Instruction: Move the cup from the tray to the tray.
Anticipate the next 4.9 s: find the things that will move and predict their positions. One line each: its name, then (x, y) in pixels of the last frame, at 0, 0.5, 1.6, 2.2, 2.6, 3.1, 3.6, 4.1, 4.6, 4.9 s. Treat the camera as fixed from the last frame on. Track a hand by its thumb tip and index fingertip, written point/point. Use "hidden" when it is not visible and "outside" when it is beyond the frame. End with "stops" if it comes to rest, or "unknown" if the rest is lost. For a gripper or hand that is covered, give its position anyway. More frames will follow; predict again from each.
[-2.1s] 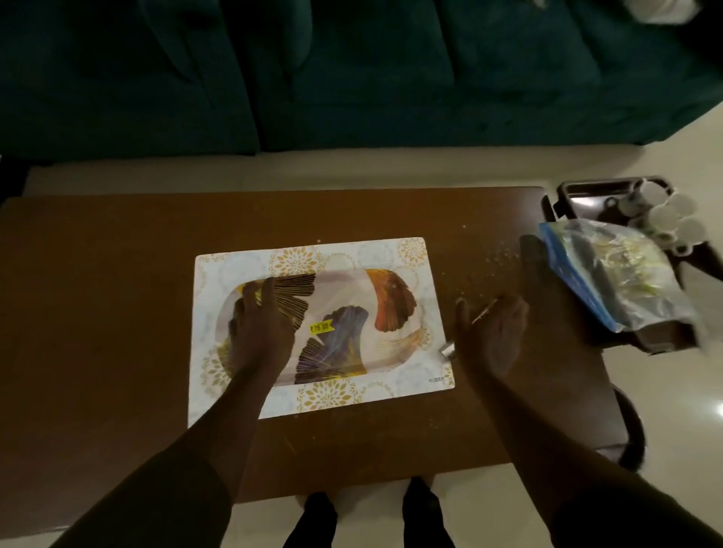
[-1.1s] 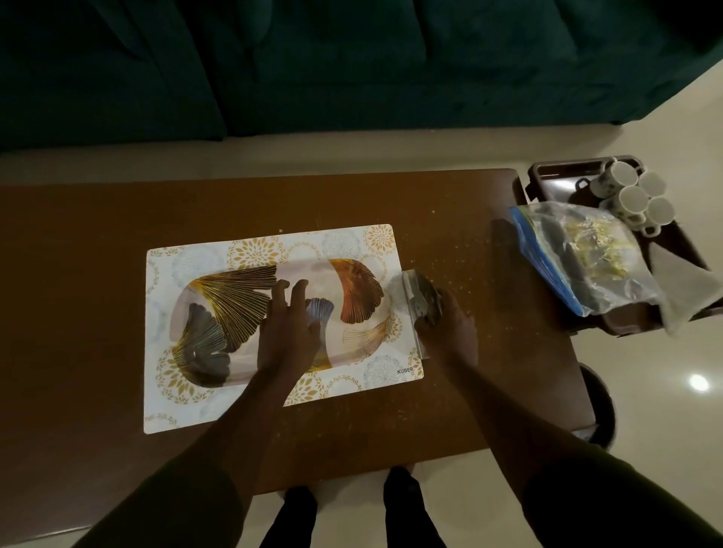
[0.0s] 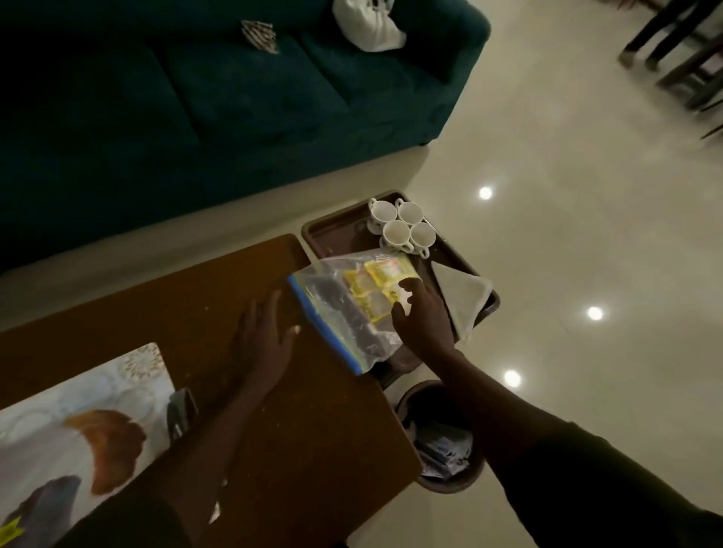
white cup: (395, 235) (395, 235) (386, 224) (204, 289) outside outside outside outside outside outside
white cup: (423, 236) (423, 236) (422, 220) (262, 255) (48, 354) outside outside (28, 477) outside outside
left hand: (294, 325)/(272, 288) (378, 276)/(368, 248) (395, 233)/(379, 209) (223, 301)/(186, 268) outside outside outside outside outside outside
right hand: (396, 303)/(400, 282) (429, 253)/(436, 250) (408, 226)/(424, 211) (256, 279)/(262, 242) (47, 389)/(43, 333) outside (26, 500)/outside (0, 521)/(34, 444) outside outside

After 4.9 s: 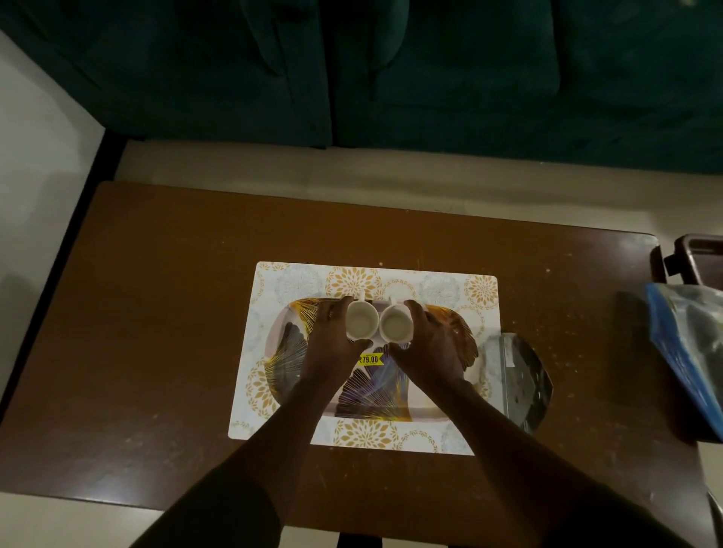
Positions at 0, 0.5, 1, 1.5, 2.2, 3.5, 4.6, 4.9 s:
white cup: outside outside outside outside outside (523, 329) (366, 384) (353, 375)
white cup: outside outside outside outside outside (542, 284) (421, 371) (407, 364)
left hand: (374, 343)/(353, 300) (409, 274)/(379, 244) (709, 285)/(691, 241) outside outside (552, 338)/(523, 301) (362, 410)/(354, 357) (368, 390)/(336, 365)
right hand: (385, 343)/(404, 302) (490, 268)/(523, 240) outside outside outside (547, 314)/(554, 264) (410, 394)/(433, 359) (402, 385)/(423, 350)

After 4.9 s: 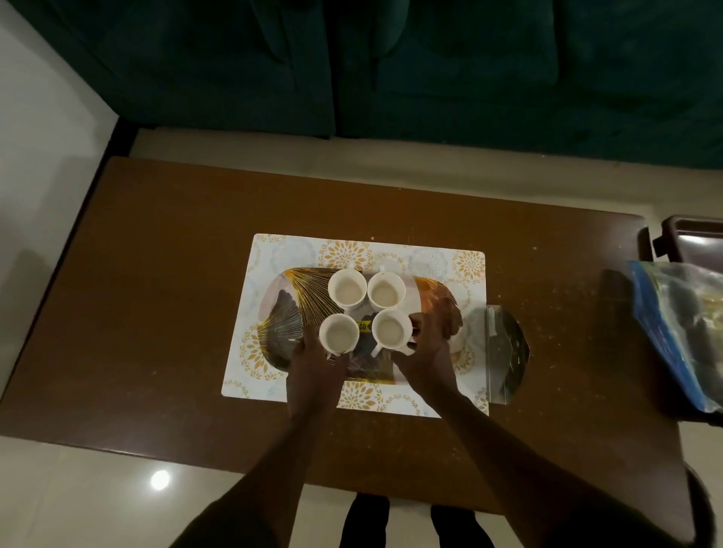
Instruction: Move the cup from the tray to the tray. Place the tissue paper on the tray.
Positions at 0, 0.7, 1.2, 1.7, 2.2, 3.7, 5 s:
white cup: (339, 334) (342, 325) (354, 326) stops
folded white tissue paper: outside outside outside outside outside outside (566, 341)
left hand: (353, 350)/(323, 327) (360, 345)/(326, 316) (361, 298)/(339, 277) (540, 288)/(516, 257) outside outside (520, 300)/(522, 285)
right hand: (386, 346)/(407, 315) (379, 350)/(395, 315) (429, 320)/(436, 288) (622, 314)/(634, 280) outside outside (543, 351)/(565, 342)

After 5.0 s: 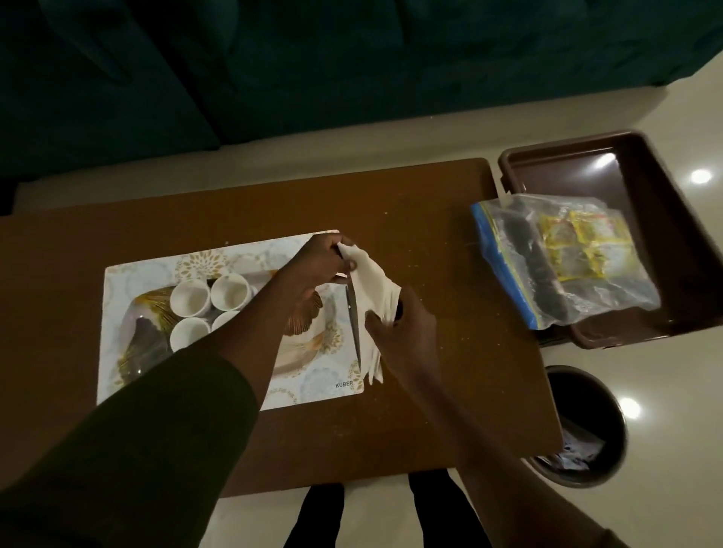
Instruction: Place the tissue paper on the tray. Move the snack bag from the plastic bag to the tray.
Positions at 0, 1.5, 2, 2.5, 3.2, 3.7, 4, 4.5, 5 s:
folded white tissue paper: (373, 299) (393, 364) stops
clear zip bag with blue seal: (565, 258) (565, 258) (564, 260) (566, 250) (545, 193) (513, 240) (519, 238) (551, 244) (551, 229)
yellow Zoff snack packet: (602, 242) (602, 242) (603, 241) (606, 239) (572, 245) (540, 251) (517, 255) (496, 251) (530, 241)
left hand: (352, 268)/(356, 253) (423, 243)/(440, 243) (533, 253)/(493, 240) (537, 245)/(517, 230) (609, 151)/(608, 151) (539, 221)/(561, 214) (516, 202)/(540, 197) (524, 188)/(546, 190) (529, 175)/(541, 156)
right hand: (365, 313)/(381, 300) (494, 264)/(489, 269) (614, 274)/(617, 264) (619, 262)/(625, 254) (614, 156)/(574, 184) (578, 181)/(589, 173) (557, 190)/(542, 186) (491, 239)/(504, 237) (533, 214)/(531, 206)

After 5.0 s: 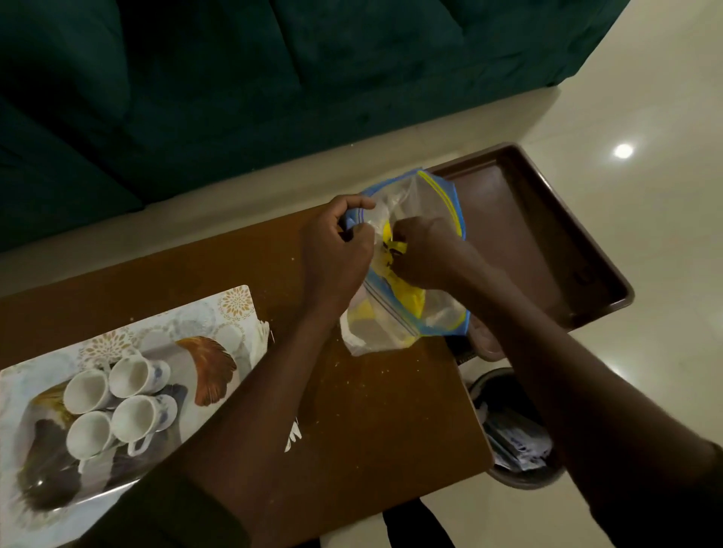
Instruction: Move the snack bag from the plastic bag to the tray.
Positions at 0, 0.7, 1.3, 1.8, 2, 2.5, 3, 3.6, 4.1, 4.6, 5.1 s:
clear zip bag with blue seal: (401, 271) (421, 271) (431, 266) (450, 259) (457, 266) (445, 262) (453, 266) (438, 256) (438, 255) (401, 291) (375, 305)
yellow Zoff snack packet: (402, 277) (518, 188) (495, 289) (501, 286) stops
yellow Zoff snack packet: hidden (417, 292) (425, 292) (434, 287) (416, 296) (419, 291) (459, 207) (550, 266) (533, 270) (539, 270) (539, 270)
left hand: (363, 228)/(375, 206) (365, 224)/(384, 193) (371, 239)/(388, 207) (394, 228)/(410, 194) (406, 231)/(426, 198) (393, 246)/(406, 211) (408, 232)/(408, 190) (376, 231)/(378, 185) (376, 229)/(382, 191) (367, 219)/(344, 192) (340, 308)/(311, 273)
right hand: (393, 254)/(395, 244) (549, 168)/(542, 158) (490, 265)/(483, 247) (428, 227)/(421, 237) (409, 299)/(427, 299) (406, 280)/(405, 263) (486, 177)/(474, 151) (540, 237)/(531, 233) (532, 245)/(518, 218) (400, 288)/(414, 271) (432, 271)/(437, 254)

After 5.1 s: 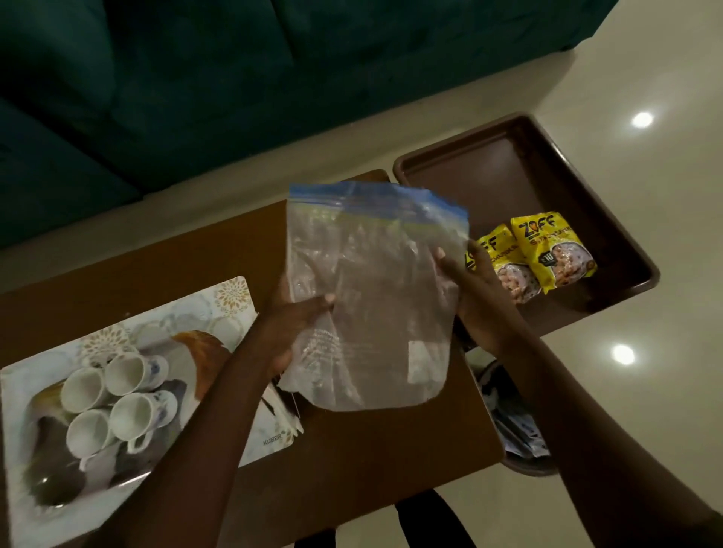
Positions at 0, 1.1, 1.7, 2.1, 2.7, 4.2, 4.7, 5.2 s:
clear zip bag with blue seal: (373, 296) (375, 292) (400, 294) (443, 336) (534, 411) (515, 403) stops
yellow Zoff snack packet: (505, 269) (505, 269) (505, 269) (505, 269) (505, 269) (505, 259) (512, 272) (418, 220)
yellow Zoff snack packet: (554, 251) (554, 251) (554, 251) (554, 251) (554, 251) (547, 249) (561, 266) (521, 214)
left hand: (338, 299)/(307, 262) (324, 299)/(306, 295) (411, 306)/(419, 311) (447, 308)/(462, 333) (495, 368)/(494, 384) (510, 246)/(469, 264) (525, 272)/(479, 259) (403, 226)/(382, 203)
right hand: (436, 256)/(442, 237) (432, 299)/(442, 280) (413, 306)/(416, 284) (456, 355)/(469, 314) (545, 420)/(604, 405) (558, 241)/(578, 226) (559, 262)/(554, 249) (513, 209)/(510, 206)

